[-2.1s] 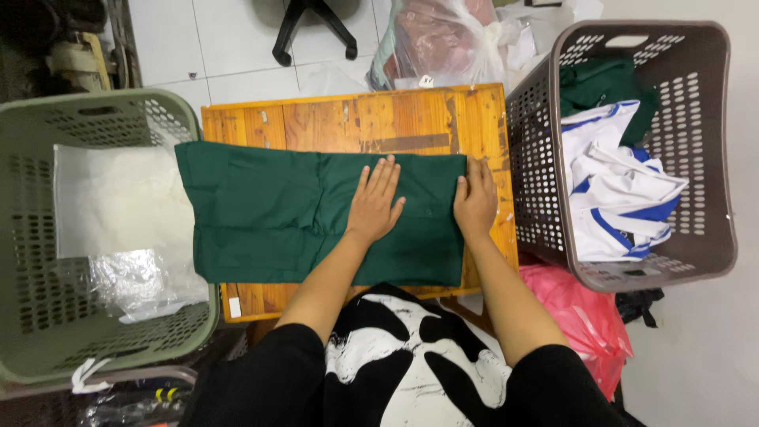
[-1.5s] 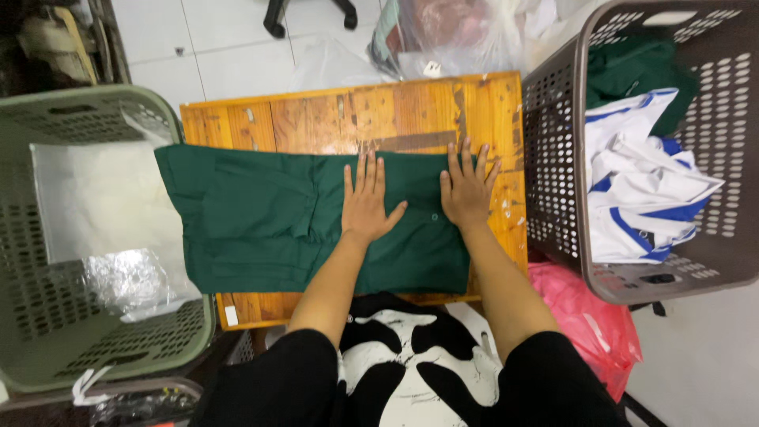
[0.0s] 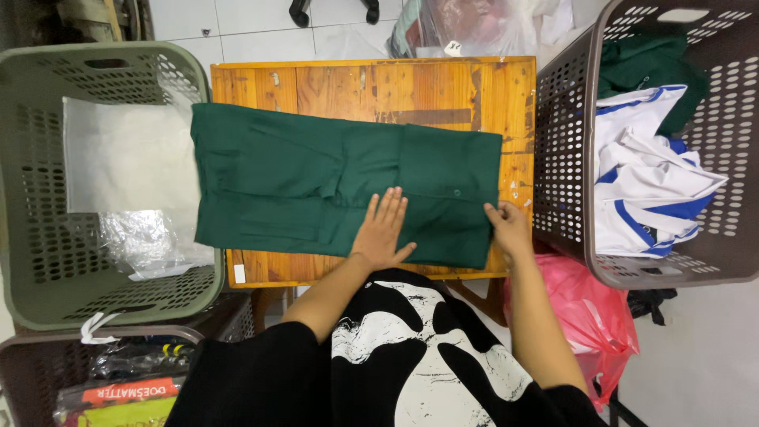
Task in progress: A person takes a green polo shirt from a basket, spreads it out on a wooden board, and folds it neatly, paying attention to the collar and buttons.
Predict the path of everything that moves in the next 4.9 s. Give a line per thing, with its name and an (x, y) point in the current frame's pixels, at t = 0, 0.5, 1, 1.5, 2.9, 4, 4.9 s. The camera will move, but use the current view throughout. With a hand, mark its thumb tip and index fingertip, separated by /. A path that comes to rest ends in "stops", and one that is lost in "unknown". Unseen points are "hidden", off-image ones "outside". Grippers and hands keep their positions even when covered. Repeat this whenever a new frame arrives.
green polo shirt: (346, 186) (415, 192) (373, 186) (352, 185) (356, 187) (356, 187) (384, 167)
left hand: (416, 247)/(406, 199) (505, 219)/(498, 188) (421, 198)/(424, 175) (283, 180)/(298, 174) (319, 230)/(309, 199) (324, 160)/(304, 125) (317, 213)/(307, 200)
right hand: (484, 204)/(485, 205) (533, 213)/(543, 215) (462, 208)/(457, 200) (388, 224)/(400, 195) (387, 226)/(401, 193) (397, 196)/(410, 165) (416, 195)/(414, 168)

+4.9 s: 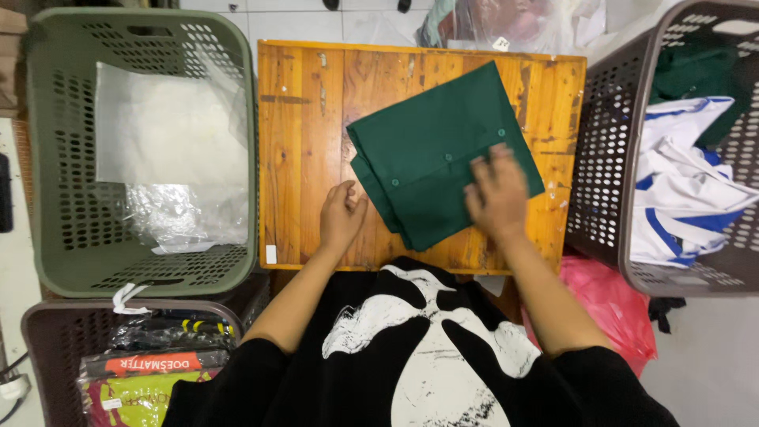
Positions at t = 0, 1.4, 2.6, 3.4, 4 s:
green polo shirt: (445, 155) (445, 159) (465, 150) (464, 154) (434, 154)
left hand: (366, 198)/(355, 184) (361, 154)/(350, 136) (365, 148)/(363, 152) (376, 166)/(370, 162) (361, 207)/(344, 199)
right hand: (471, 186)/(474, 159) (421, 252)/(421, 244) (466, 238)/(466, 235) (451, 246)/(468, 248) (481, 223)/(491, 213)

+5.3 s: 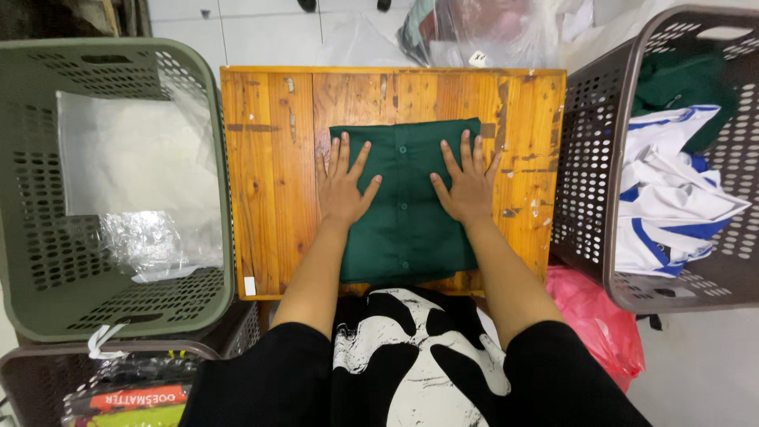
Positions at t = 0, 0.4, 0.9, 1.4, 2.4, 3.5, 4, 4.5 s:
green polo shirt: (406, 199) (406, 199) (406, 199) (406, 199) (408, 196) (405, 207) (408, 240) (402, 180)
left hand: (380, 178)/(369, 145) (385, 160)/(370, 121) (408, 159)/(404, 124) (416, 168)/(414, 133) (349, 287)/(337, 276) (335, 299)/(343, 266) (329, 256)/(327, 243) (332, 137)/(313, 135)
right hand: (431, 175)/(442, 142) (434, 150)/(451, 116) (445, 131)/(461, 100) (448, 253)/(458, 226) (460, 269)/(481, 243) (478, 279)/(464, 262) (491, 249)/(485, 237) (474, 135)/(479, 130)

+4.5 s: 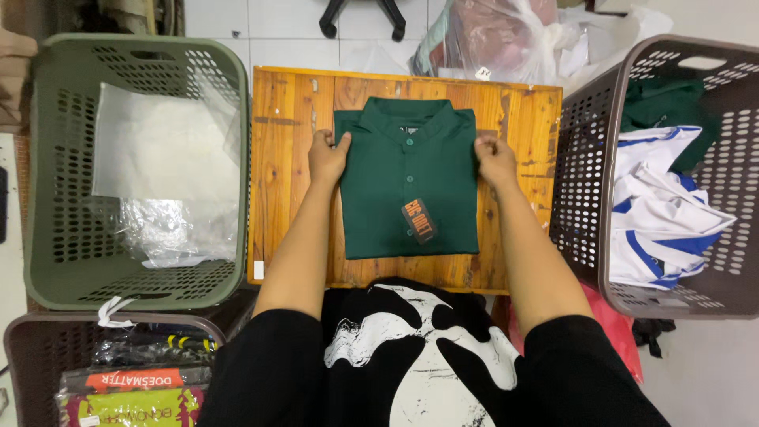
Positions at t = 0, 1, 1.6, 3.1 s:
left hand: (350, 135)/(332, 134) (372, 170)/(347, 141) (398, 196)/(407, 174) (404, 216)/(408, 193)
right hand: (476, 142)/(481, 138) (429, 139)/(430, 113) (416, 236)/(420, 223) (414, 250)/(411, 241)

